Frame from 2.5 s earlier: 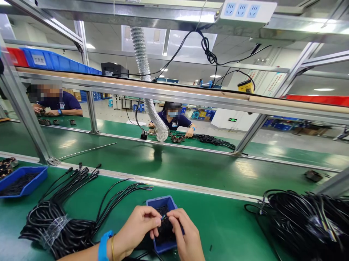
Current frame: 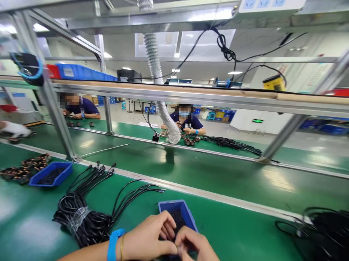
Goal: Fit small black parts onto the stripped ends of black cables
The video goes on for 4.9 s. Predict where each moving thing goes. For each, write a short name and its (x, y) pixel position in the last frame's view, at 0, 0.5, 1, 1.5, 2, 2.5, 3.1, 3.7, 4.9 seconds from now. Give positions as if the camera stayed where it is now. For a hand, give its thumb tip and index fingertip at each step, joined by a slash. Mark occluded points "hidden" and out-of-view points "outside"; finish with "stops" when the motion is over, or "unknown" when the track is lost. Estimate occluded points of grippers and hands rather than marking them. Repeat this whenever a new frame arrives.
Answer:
black cable with stripped end: (176, 251) (137, 238) (137, 238) hidden hidden hidden hidden hidden hidden
bunch of black cables: (133, 196) (139, 199) (149, 192) (166, 217) (150, 209) (142, 204) (156, 212) (159, 216) (159, 216)
left hand: (173, 253)/(173, 234) (133, 208)/(133, 199) (152, 197)/(153, 191) (179, 228)/(171, 216) (160, 195)/(161, 201) (159, 194)/(154, 197) (171, 213)/(166, 216) (173, 219)/(169, 223) (174, 221)/(170, 226)

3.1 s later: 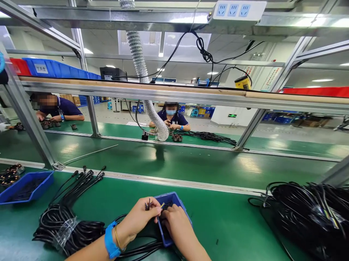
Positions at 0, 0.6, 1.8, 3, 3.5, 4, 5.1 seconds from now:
left hand: (165, 208)/(160, 212) (167, 213)/(164, 218) (168, 215)/(165, 221) (167, 214)/(166, 217) unknown
right hand: (166, 217)/(160, 221) (168, 214)/(162, 216) (175, 209)/(173, 209) (170, 210)/(169, 209) unknown

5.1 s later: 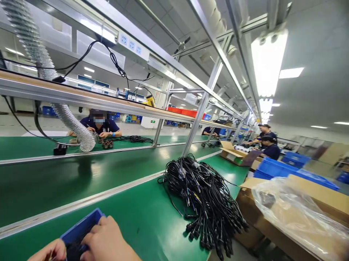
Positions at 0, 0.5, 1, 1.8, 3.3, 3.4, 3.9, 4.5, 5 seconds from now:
bunch of black cables: hidden hidden (51, 259) outside outside outside outside outside outside
right hand: outside/(83, 249) (81, 253)/(86, 249) (89, 244)/(79, 247) (86, 240)/(78, 242) (90, 235)/(85, 233) (92, 232)/(89, 230) (87, 238)/(81, 240) (73, 250)/(75, 251) (84, 253)/(75, 250)

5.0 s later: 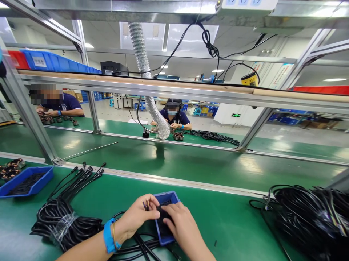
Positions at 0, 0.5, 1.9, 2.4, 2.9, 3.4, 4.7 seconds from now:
bunch of black cables: (147, 210) (144, 205) (149, 213) (149, 214) (149, 214) (150, 214) (150, 219)
left hand: (163, 215)/(158, 206) (159, 196)/(154, 202) (166, 211)/(163, 221) (167, 212)/(165, 220) (168, 212)/(163, 220) (168, 216)/(165, 223) (168, 225)/(165, 229)
right hand: (166, 219)/(160, 211) (167, 212)/(163, 216) (176, 212)/(172, 213) (173, 213)/(169, 216) (176, 210)/(172, 210) (172, 213)/(168, 211) (170, 219)/(162, 219)

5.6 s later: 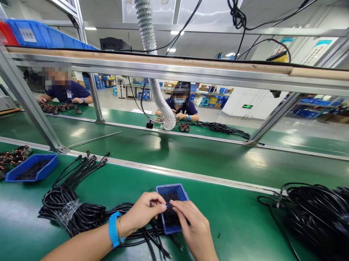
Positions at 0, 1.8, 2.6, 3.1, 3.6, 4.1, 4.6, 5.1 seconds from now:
bunch of black cables: (153, 206) (145, 232) (149, 215) (151, 206) (153, 206) stops
left hand: (171, 206)/(166, 209) (171, 231)/(166, 227) unknown
right hand: (178, 208)/(168, 203) (167, 257)/(157, 259) unknown

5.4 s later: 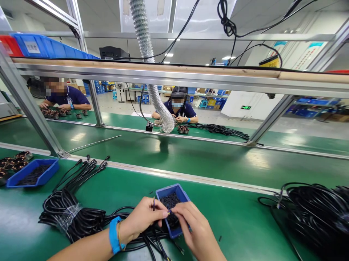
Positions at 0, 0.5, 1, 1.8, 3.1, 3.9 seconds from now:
right hand: (179, 214)/(170, 212) (176, 207)/(173, 209) (178, 207)/(178, 209) (173, 207)/(174, 210) (173, 207)/(175, 208) (175, 204)/(171, 202)

